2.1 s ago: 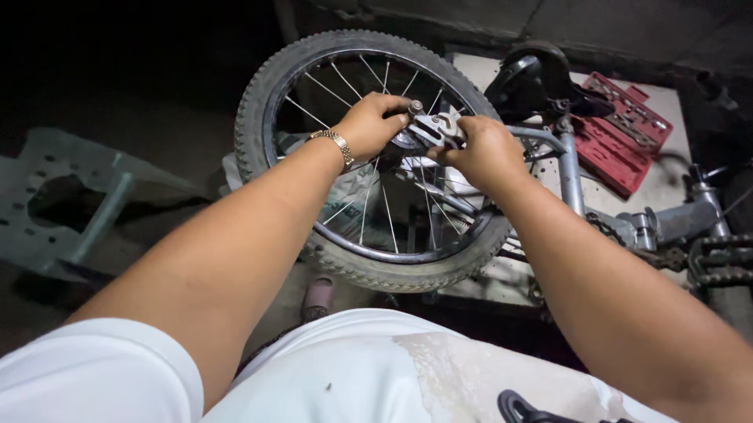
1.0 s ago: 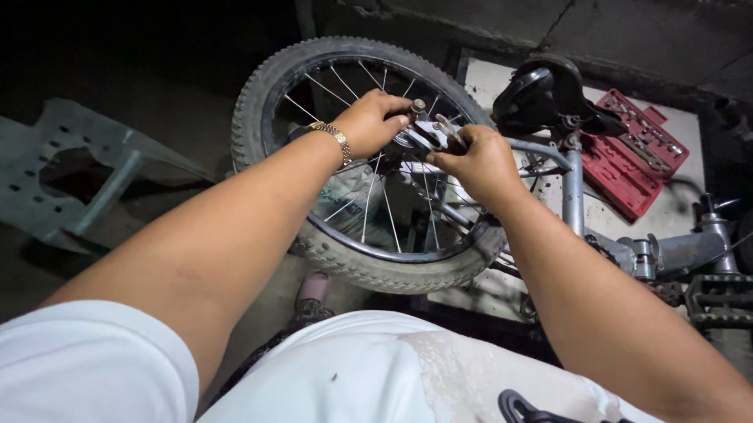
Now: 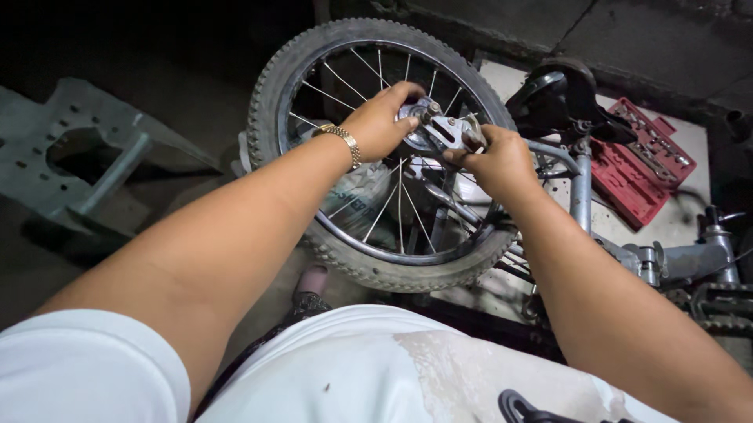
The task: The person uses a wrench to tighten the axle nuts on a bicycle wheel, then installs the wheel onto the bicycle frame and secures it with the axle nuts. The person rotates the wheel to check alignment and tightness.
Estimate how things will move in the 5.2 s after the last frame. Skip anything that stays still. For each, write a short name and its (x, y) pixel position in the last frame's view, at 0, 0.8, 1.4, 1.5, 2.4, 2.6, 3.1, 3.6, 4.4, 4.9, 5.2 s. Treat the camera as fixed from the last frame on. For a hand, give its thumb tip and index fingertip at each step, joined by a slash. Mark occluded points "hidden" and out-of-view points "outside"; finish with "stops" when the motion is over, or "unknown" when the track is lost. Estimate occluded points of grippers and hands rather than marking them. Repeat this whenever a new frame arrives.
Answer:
bicycle wheel with knobby tire and brake drum: (386, 155) (377, 145) (373, 147) (371, 148) (369, 152) (380, 154) (398, 160) stops
silver combination wrench: (474, 133) (477, 150) (485, 170) (484, 171) (502, 218) (519, 235) (505, 285) (497, 287) stops
small metal axle nut: (433, 108) (418, 94) (411, 103) (409, 106) (402, 129) stops
left hand: (415, 122)/(422, 94) (416, 118)/(420, 99) (411, 111)/(413, 99) (411, 111)/(413, 98) (267, 87)/(270, 91) (277, 84)/(276, 99) (305, 88)/(310, 95) stops
right hand: (445, 155)/(469, 145) (466, 163)/(477, 148) (477, 180)/(488, 164) (475, 182)/(487, 166) (503, 225)/(514, 215) (515, 238)/(533, 237) (498, 229)/(501, 241) (496, 234)/(498, 240) stops

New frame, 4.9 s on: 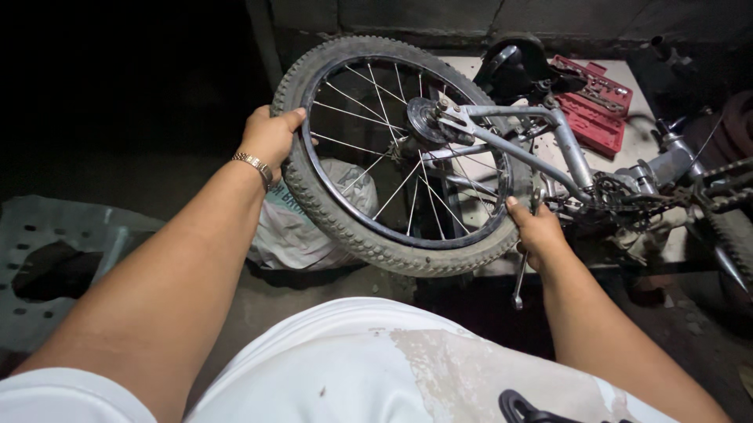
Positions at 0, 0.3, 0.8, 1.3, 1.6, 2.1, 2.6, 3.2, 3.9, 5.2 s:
bicycle wheel with knobby tire and brake drum: (402, 155) (403, 156) (409, 154) (410, 153) (414, 151) (418, 148) (418, 148) (416, 149) (417, 160) (421, 160)
silver combination wrench: (526, 249) (525, 249) (523, 254) (524, 255) (533, 253) (541, 239) (544, 239) (545, 238) (545, 239) (511, 123)
left hand: (301, 109)/(303, 114) (303, 108)/(304, 112) (309, 108)/(310, 111) (312, 112)/(306, 110) (317, 114)/(309, 111) (320, 122)/(308, 121) (325, 123)/(308, 119) stops
right hand: (510, 201)/(511, 206) (509, 202)/(512, 204) (507, 207)/(508, 206) (511, 206)/(513, 206) (513, 205)/(516, 206) (521, 195)/(527, 203) (523, 195)/(525, 201) (523, 195)/(527, 200) (521, 196)/(528, 202) (487, 134)/(495, 119)

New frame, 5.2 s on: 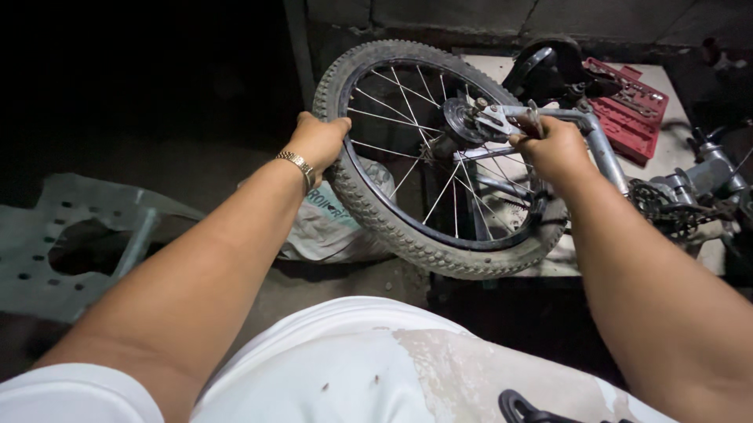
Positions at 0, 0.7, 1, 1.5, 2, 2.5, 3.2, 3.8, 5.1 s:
bicycle wheel with knobby tire and brake drum: (440, 160) (442, 159) (444, 159) (445, 159) (444, 160) (444, 156) (445, 151) (448, 152) (410, 157)
silver combination wrench: (534, 127) (512, 109) (498, 95) (505, 91) (516, 99) (535, 134) (531, 132) (530, 135) (491, 103)
left hand: (348, 120)/(318, 120) (351, 121)/(322, 118) (353, 119)/(326, 117) (356, 121)/(331, 120) (353, 122)/(333, 125) (360, 129)/(332, 123) (361, 130)/(330, 123) (365, 134)/(329, 125) (373, 169)/(381, 167)
right hand: (508, 136)/(517, 121) (482, 94)/(491, 117) (471, 96)/(490, 110) (477, 97)/(487, 109) (498, 93)/(498, 113) (503, 116)/(499, 101) (500, 107)/(491, 99) (487, 85)/(493, 94) (464, 95)/(461, 107)

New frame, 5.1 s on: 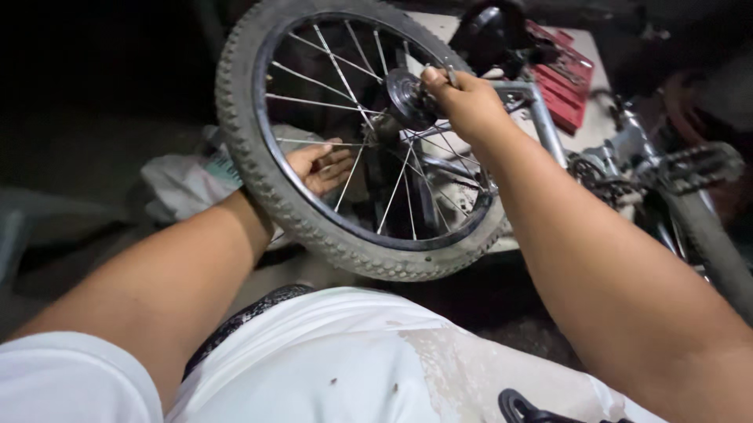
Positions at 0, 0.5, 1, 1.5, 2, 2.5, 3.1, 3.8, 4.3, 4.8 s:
bicycle wheel with knobby tire and brake drum: (367, 135) (361, 133) (361, 136) (359, 132) (362, 133) (360, 126) (360, 126) (358, 125) (359, 128) (343, 131)
silver combination wrench: (452, 79) (464, 87) (454, 95) (451, 97) (452, 99) (453, 94) (450, 93) (447, 92) (442, 96) (423, 102)
left hand: (327, 146)/(336, 143) (370, 141)/(378, 146) (370, 147)/(379, 147) (365, 147)/(375, 139) (370, 147)/(381, 143) (369, 144)/(375, 134) (376, 148)/(381, 130) (360, 143)/(368, 132) outside (386, 74)/(387, 65)
right hand: (424, 69)/(421, 81) (439, 79)/(435, 80) (431, 95)/(431, 84) (428, 96)/(433, 77) (428, 99)/(434, 79) (430, 96)/(436, 76) (428, 95)/(434, 74) (426, 96)/(431, 73) (418, 100)/(422, 71) (409, 116)/(414, 83)

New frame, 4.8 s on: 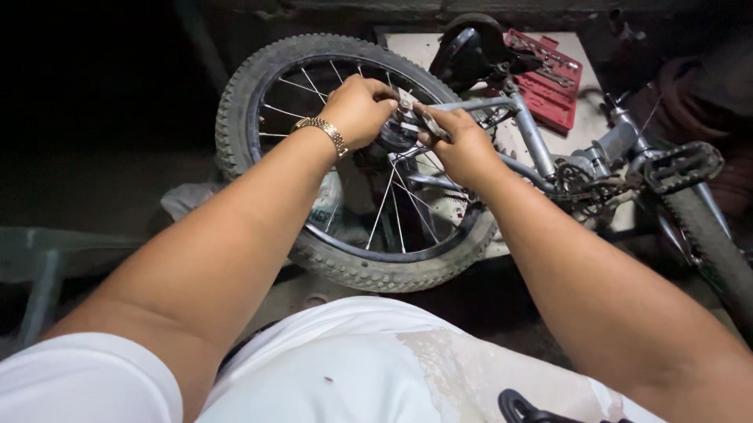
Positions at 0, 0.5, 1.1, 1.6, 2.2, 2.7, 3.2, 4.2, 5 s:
bicycle wheel with knobby tire and brake drum: (359, 162) (350, 158) (344, 157) (343, 153) (341, 151) (342, 152) (336, 145) (326, 149) (327, 153)
silver combination wrench: (432, 125) (440, 124) (436, 121) (464, 121) (530, 181) (572, 146) (458, 145) (410, 130) (420, 123)
small metal axle nut: hidden (389, 103) (382, 101) (377, 100) (372, 97) (368, 93) stops
left hand: (394, 104)/(392, 95) (385, 126)/(386, 96) (389, 124)/(385, 97) (388, 121)/(380, 95) (392, 120)/(379, 95) (384, 125)/(380, 91) (371, 121)/(364, 71) (367, 116)/(364, 90) (364, 122)/(362, 99)
right hand: (420, 140)/(420, 108) (423, 134)/(431, 121) (415, 137)/(427, 125) (450, 116)/(456, 125) (545, 140)/(531, 152) (675, 111)/(636, 124) (483, 190)/(475, 160) (432, 160)/(419, 166) (443, 129)/(424, 121)

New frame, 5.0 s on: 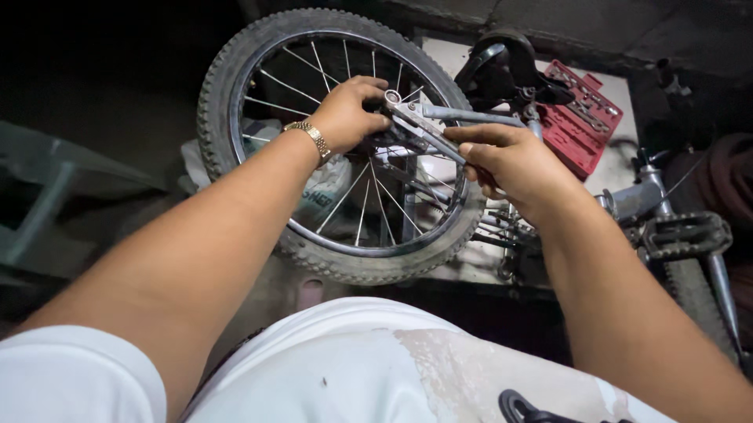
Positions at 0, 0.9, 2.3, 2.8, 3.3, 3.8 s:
silver combination wrench: (441, 139) (454, 112) (429, 136) (426, 158) (425, 167) (426, 166)
right hand: (462, 150)/(445, 137) (485, 124)/(472, 104) (431, 143)/(424, 134) (415, 147)/(408, 130) stops

